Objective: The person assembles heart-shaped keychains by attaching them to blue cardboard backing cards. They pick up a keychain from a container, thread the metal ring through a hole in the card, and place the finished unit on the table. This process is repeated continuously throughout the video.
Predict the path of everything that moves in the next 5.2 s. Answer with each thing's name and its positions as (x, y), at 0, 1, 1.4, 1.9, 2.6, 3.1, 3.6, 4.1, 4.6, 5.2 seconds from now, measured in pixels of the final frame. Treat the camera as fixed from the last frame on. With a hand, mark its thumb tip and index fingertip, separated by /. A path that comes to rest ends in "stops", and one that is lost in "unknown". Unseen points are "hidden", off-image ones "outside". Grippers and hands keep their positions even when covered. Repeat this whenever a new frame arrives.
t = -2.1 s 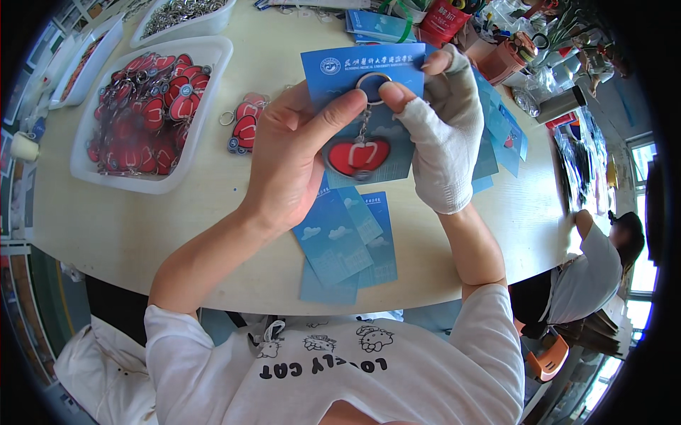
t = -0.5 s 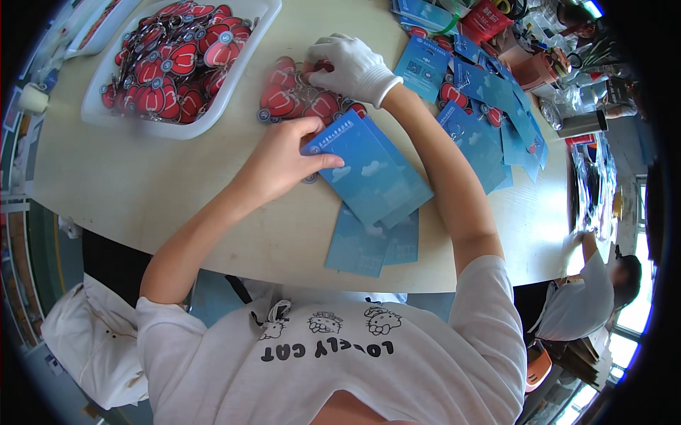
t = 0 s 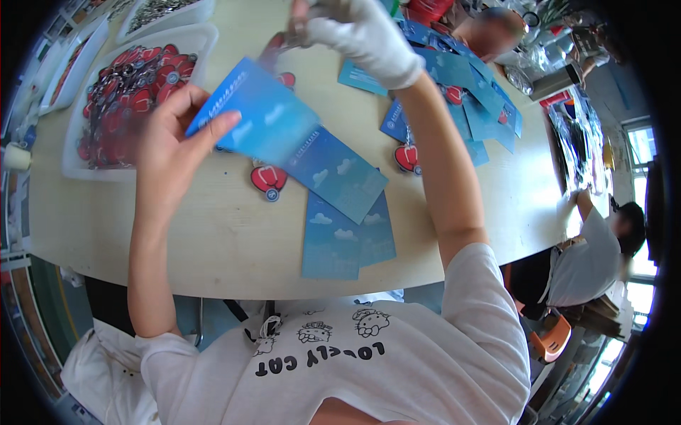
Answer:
blue backing card: (255, 115) (226, 7) (240, 31) (481, 90) (473, 112) stops
red heart keychain: (273, 50) (280, 72) (282, 84) hidden hidden hidden hidden hidden hidden hidden
blue backing card: (338, 175) (338, 175) (338, 175) (338, 175) (340, 174) (373, 151) (197, 95) (259, 63) (286, 79) (285, 71)
red heart keychain: hidden hidden hidden hidden hidden (273, 98) (281, 94) (288, 130) (295, 105) (291, 110)
left hand: (239, 117)/(233, 104) (260, 14)/outside (273, 3)/outside (310, 197)/(319, 160) (300, 185)/(290, 150) (315, 186)/(316, 152) (168, 83)/(178, 76) (253, 46)/(258, 47) (284, 63)/(295, 54) (286, 70)/(293, 50)
right hand: (304, 26)/(303, 20) outside (325, 10)/outside (480, 45)/(487, 28) (348, 147)/(353, 139) (388, 135)/(374, 134) (291, 111)/(294, 96) (314, 80)/(312, 76) (325, 52)/(328, 46) (291, 28)/(318, 22)

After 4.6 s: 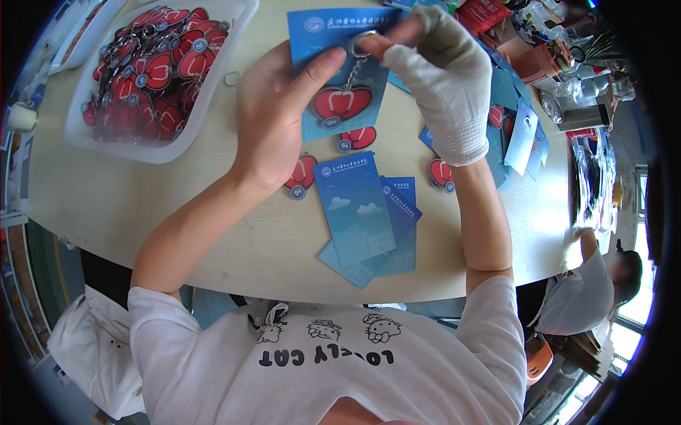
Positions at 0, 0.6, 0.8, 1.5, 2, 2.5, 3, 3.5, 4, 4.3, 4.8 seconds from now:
blue backing card: (340, 72) (345, 65) (347, 69) (352, 63) (350, 68) (435, 76) (503, 108) (503, 108) hidden hidden hidden
red heart keychain: (342, 102) (341, 110) (346, 113) (339, 112) (338, 118) (404, 100) hidden hidden hidden hidden hidden
blue backing card: (354, 207) (354, 207) (354, 207) (354, 207) (354, 207) (354, 207) (353, 206) (271, 60) (376, 92) (381, 91) (380, 98)
red heart keychain: (359, 137) (359, 137) (359, 137) (359, 137) (359, 137) (359, 137) (359, 137) (336, 148) (369, 134) (390, 138) (386, 163)
left hand: (337, 52)/(348, 42) (342, 62)/(350, 39) (341, 48)/(348, 28) (339, 53)/(348, 35) (338, 47)/(353, 31) (351, 80)/(342, 40) (334, 194)/(324, 151) (264, 55)/(248, 36) (371, 83)/(368, 59) (367, 62)/(375, 51) (360, 72)/(365, 51)
right hand: (384, 47)/(387, 42) (357, 13)/(388, 13) (367, 32)/(374, 26) (403, 28)/(382, 15) (391, 40)/(370, 20) (470, 47)/(455, 11) (359, 110)/(361, 95) (396, 115)/(390, 101) (416, 81)/(412, 54) (422, 71)/(421, 30) (434, 84)/(452, 16)

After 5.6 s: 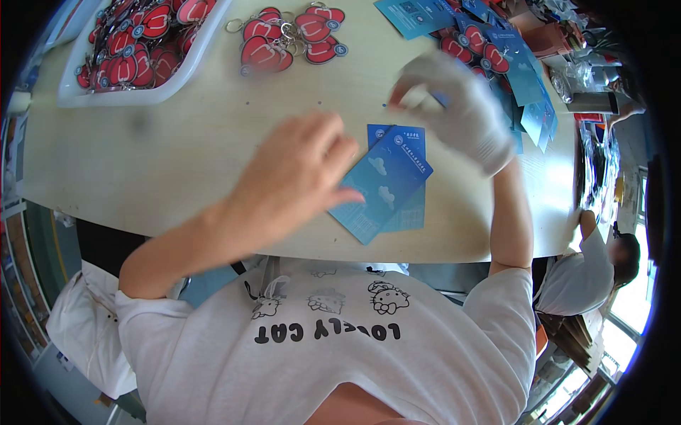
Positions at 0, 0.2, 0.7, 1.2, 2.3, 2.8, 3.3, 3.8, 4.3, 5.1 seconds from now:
blue backing card: (381, 185) (388, 196) (391, 172) (367, 141) (402, 19) (424, 8) (433, 5) (527, 55) (526, 59) hidden
red heart keychain: (315, 148) (315, 148) (395, 106) (435, 94) (421, 66) (414, 47) (422, 60) (491, 54) (492, 58) hidden
blue backing card: hidden hidden hidden (371, 163) (371, 163) (371, 163) (371, 163) (371, 163) (379, 170) (303, 20)
red heart keychain: hidden hidden hidden hidden hidden hidden hidden (323, 21) (319, 19) (404, 37)
left hand: (345, 210)/(354, 149) (364, 236)/(363, 176) (371, 204)/(364, 140) (358, 152)/(347, 119) (409, 6)/outside outside outside (388, 150)/(381, 74) (371, 165)/(372, 122) (302, 18)/outside
right hand: (421, 105)/(418, 88) (367, 152)/(368, 138) (422, 85)/(403, 82) (455, 56)/(428, 57) (440, 1)/outside (446, 16)/outside (462, 7)/outside (537, 39)/(533, 24) (312, 28)/(306, 11) (454, 9)/outside

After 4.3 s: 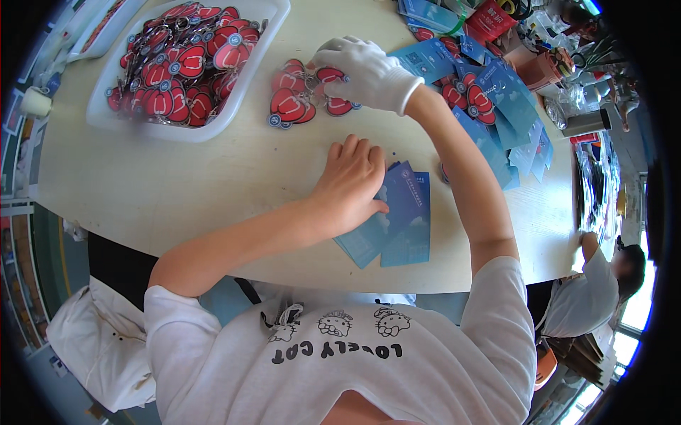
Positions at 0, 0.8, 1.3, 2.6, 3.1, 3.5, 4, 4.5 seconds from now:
blue backing card: (385, 210) (327, 92) (400, 67) hidden hidden hidden hidden hidden
red heart keychain: (331, 76) (404, 106) (407, 95) hidden hidden hidden hidden hidden
blue backing card: hidden (377, 195) (377, 195) (378, 200) (374, 114) (406, 60) (423, 66) (430, 72)
red heart keychain: hidden (410, 82) (410, 82) (410, 82) (422, 93) (384, 100) (390, 101) (398, 114)
left hand: (378, 206)/(378, 168) (323, 84)/(312, 50) (381, 59)/(384, 47) (379, 180)/(377, 142) (361, 87)/(359, 84) (386, 61)/(384, 53) (390, 55)/(395, 47) (396, 55)/(400, 46)
right hand: (325, 83)/(318, 66) (443, 70)/(427, 62) (422, 60)/(416, 49) (441, 107)/(438, 97) (459, 96)/(460, 86) (427, 78)/(436, 57) (436, 68)/(456, 36) (432, 70)/(450, 38)

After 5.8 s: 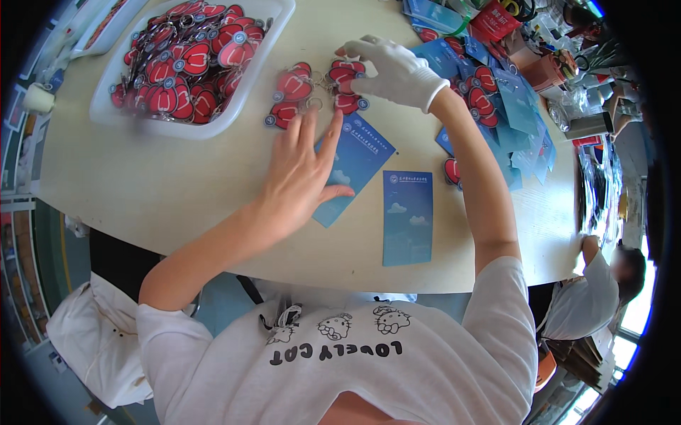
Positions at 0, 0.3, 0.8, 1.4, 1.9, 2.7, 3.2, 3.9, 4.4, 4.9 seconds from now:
blue backing card: (351, 161) (342, 167) (317, 106) (403, 66) (422, 63) (427, 82) (512, 88) hidden hidden hidden
red heart keychain: hidden (384, 99) (402, 97) (433, 95) (415, 96) (394, 106) (484, 82) hidden hidden hidden
blue backing card: hidden hidden (342, 125) (342, 125) (342, 125) (342, 125) (315, 156) (383, 64) (395, 67) (429, 86)
red heart keychain: hidden hidden hidden (422, 119) (422, 119) (422, 119) (422, 119) (385, 98) (400, 98) (397, 114)
left hand: (348, 185)/(345, 113) (332, 175)/(334, 115) (306, 78)/(300, 68) (382, 33)/(380, 34) (417, 57)/(413, 48) (408, 57)/(402, 43) (337, 136)/(327, 108) (386, 39)/(382, 37) (401, 49)/(402, 39) (410, 79)/(389, 31)
right hand: (355, 76)/(354, 54) (396, 104)/(387, 84) (380, 101)/(378, 89) (442, 65)/(428, 52) (453, 64)/(447, 49) (463, 59)/(460, 40) (433, 121)/(427, 105) (427, 63)/(414, 50) (438, 51)/(437, 28) (448, 70)/(447, 39)

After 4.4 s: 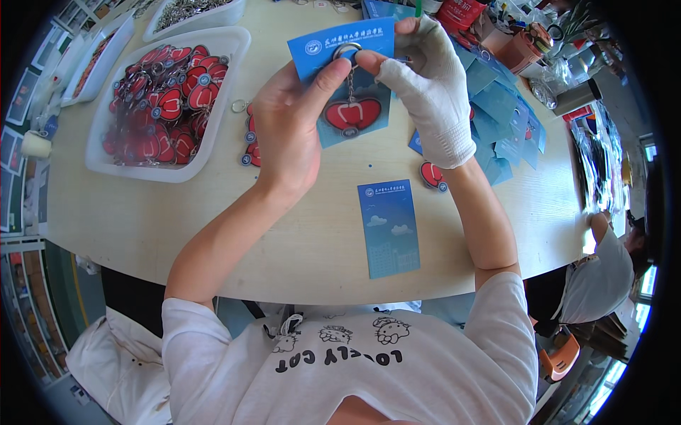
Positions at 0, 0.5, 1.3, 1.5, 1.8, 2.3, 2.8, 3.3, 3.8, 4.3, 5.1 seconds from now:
blue backing card: (347, 83) (392, 93) (487, 104) stops
red heart keychain: (352, 114) (362, 127) (455, 106) hidden hidden hidden hidden hidden hidden hidden hidden
blue backing card: (388, 228) (388, 228) (391, 220) (380, 209) (318, 262) (275, 256) (244, 316) (331, 82) (364, 95) (370, 102) (364, 114)
red heart keychain: hidden hidden (333, 99) (324, 107) (347, 108) (346, 154) (309, 180) (347, 142) (370, 139) (366, 143) (363, 157)
left hand: (340, 66)/(344, 55) (360, 92)/(336, 47) (378, 215)/(378, 171) (349, 210)/(368, 177) (276, 272)/(298, 257) (240, 300)/(233, 292) (253, 331)/(225, 310) (328, 128)/(314, 75) (363, 90)/(364, 76) (364, 88)/(361, 74) (345, 86)/(352, 77)
right hand: (382, 58)/(379, 34) (402, 73)/(399, 42) (313, 93)/(324, 80) (327, 91)/(330, 84) (360, 91)/(357, 83) (339, 133)/(327, 123) (338, 176)/(330, 165) (383, 84)/(377, 73) (389, 81)/(400, 56) (385, 69)/(384, 67) (379, 102)/(382, 68)

